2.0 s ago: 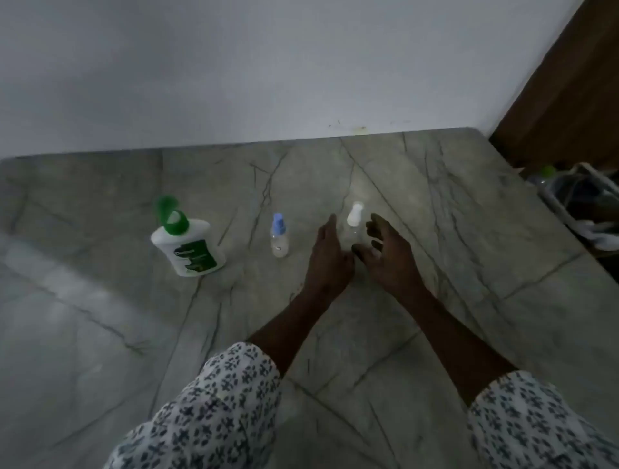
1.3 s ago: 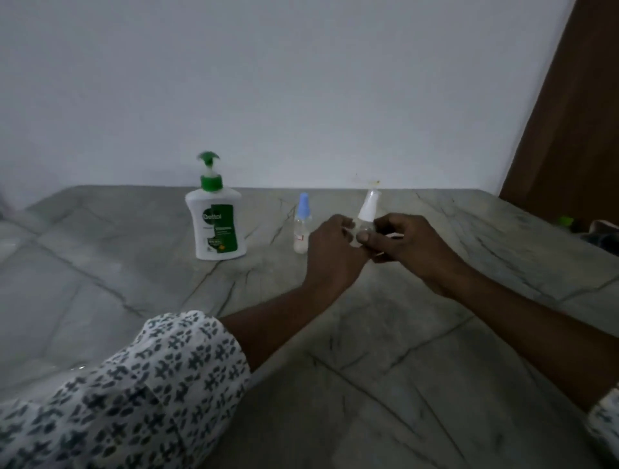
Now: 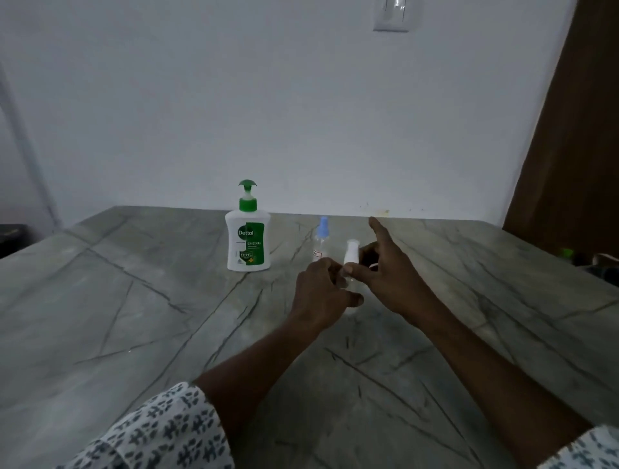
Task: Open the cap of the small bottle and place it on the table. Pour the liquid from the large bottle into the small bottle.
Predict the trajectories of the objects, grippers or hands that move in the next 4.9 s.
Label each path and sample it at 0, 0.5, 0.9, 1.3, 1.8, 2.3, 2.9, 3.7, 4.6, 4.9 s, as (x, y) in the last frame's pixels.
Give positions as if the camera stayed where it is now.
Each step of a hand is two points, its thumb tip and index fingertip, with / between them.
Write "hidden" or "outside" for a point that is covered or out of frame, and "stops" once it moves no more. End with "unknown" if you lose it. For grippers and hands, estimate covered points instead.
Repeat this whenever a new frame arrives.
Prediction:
small clear plastic bottle: (351, 288) (351, 291) (343, 288) (329, 286) (333, 289) (332, 287) (335, 288) (323, 290) stops
white spray cap with tube: (352, 252) (353, 255) (345, 251) (331, 250) (335, 250) (383, 184) (360, 275) stops
white Dettol bottle with green pump: (249, 238) (249, 238) (249, 238) (249, 238) (249, 238) (249, 238) (249, 238) (249, 238) (252, 260) (251, 261)
left hand: (364, 299)/(345, 278) (364, 300)/(344, 278) (356, 294)/(338, 274) (344, 294)/(326, 276) (345, 295)/(329, 277) (347, 295)/(327, 270) (353, 300)/(323, 255) (248, 232)/(209, 217) (268, 252)/(243, 243) (274, 257)/(259, 241)
right hand: (343, 267)/(369, 216) (356, 268)/(384, 218) (346, 262)/(376, 222) (330, 263)/(333, 249) (323, 257)/(336, 255) (372, 189)/(372, 184) (363, 278)/(359, 263) (370, 250)/(375, 232) (271, 217)/(284, 205) (223, 230)/(258, 230)

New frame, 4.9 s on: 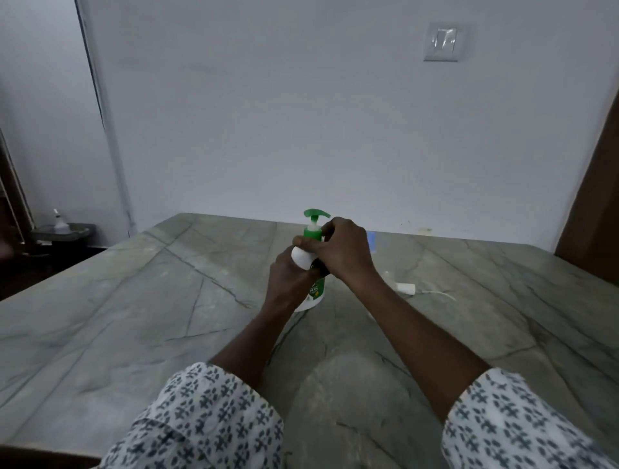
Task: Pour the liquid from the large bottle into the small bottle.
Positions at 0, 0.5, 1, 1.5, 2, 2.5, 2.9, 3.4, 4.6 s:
small clear plastic bottle: (387, 282) (387, 282) (387, 282) (384, 297) (379, 242) (381, 250) (390, 254) (387, 258) (384, 264)
white Dettol bottle with green pump: (309, 268) (315, 271) (316, 273) (317, 273) (315, 277) stops
left hand: (330, 265)/(315, 251) (330, 266)/(317, 251) (287, 214)/(303, 208) (320, 206)/(334, 240) (322, 208)/(336, 247) (342, 208)/(352, 256) (351, 219)/(354, 246) (356, 217)/(357, 249) (352, 227)/(351, 253)
right hand: (290, 239)/(317, 240) (300, 230)/(324, 235) (303, 233)/(322, 236) (373, 299)/(397, 278) (362, 254)/(370, 230) (361, 259)/(372, 229) (365, 261)/(378, 233) (363, 263)/(378, 235) (362, 267)/(374, 239)

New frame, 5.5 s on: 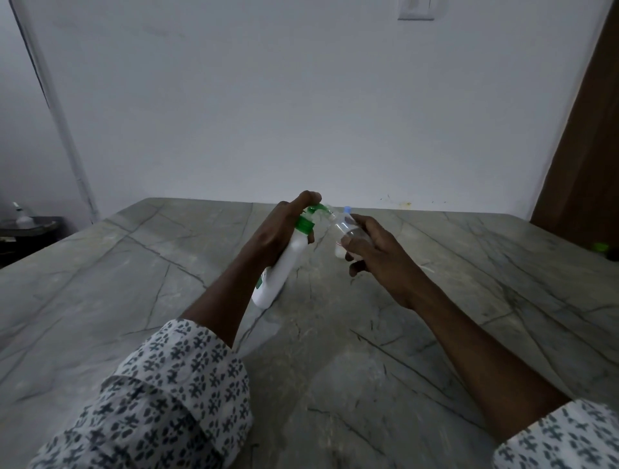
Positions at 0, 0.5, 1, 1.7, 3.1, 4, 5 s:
right hand: (342, 241)/(345, 219) (341, 247)/(348, 225) (339, 254)/(343, 229) (339, 255)/(343, 230) (339, 253)/(345, 227) (342, 251)/(347, 226) (346, 249)/(351, 223)

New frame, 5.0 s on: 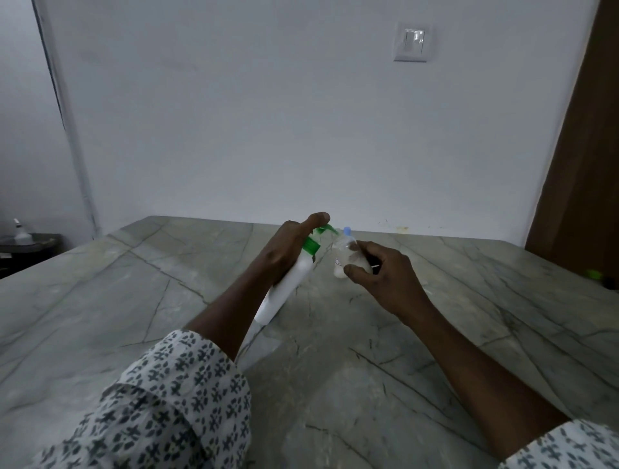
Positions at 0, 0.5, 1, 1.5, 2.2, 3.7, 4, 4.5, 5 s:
small clear plastic bottle: (353, 256) (352, 256) (351, 261) (354, 256) (358, 254) (356, 259) (353, 265) (350, 270) (348, 271)
right hand: (345, 266)/(350, 241) (345, 267)/(349, 244) (343, 269)/(346, 246) (347, 267)/(350, 242) (352, 265)/(353, 240) (357, 271)/(352, 248) (354, 272)/(349, 254) (351, 277)/(345, 259) (349, 280)/(343, 261)

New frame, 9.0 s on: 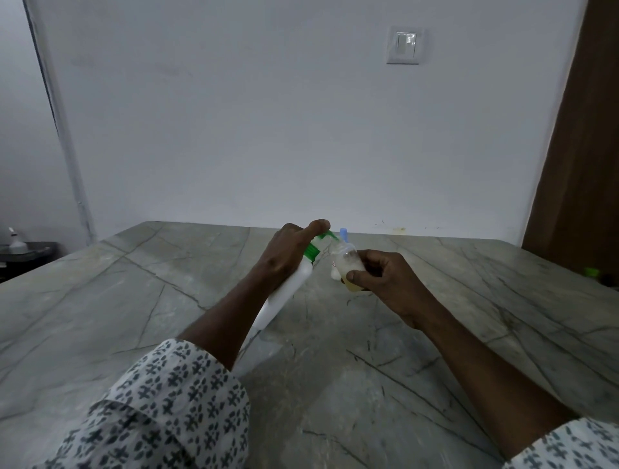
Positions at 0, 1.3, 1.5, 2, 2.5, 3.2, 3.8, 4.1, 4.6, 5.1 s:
left hand: (328, 223)/(323, 254) (330, 221)/(321, 255) (330, 222)/(322, 253) (331, 219)/(323, 254) (325, 222)/(322, 249) (326, 222)/(332, 248) (322, 223)/(323, 247) (332, 217)/(329, 252) (328, 221)/(330, 247) (319, 224)/(322, 239)

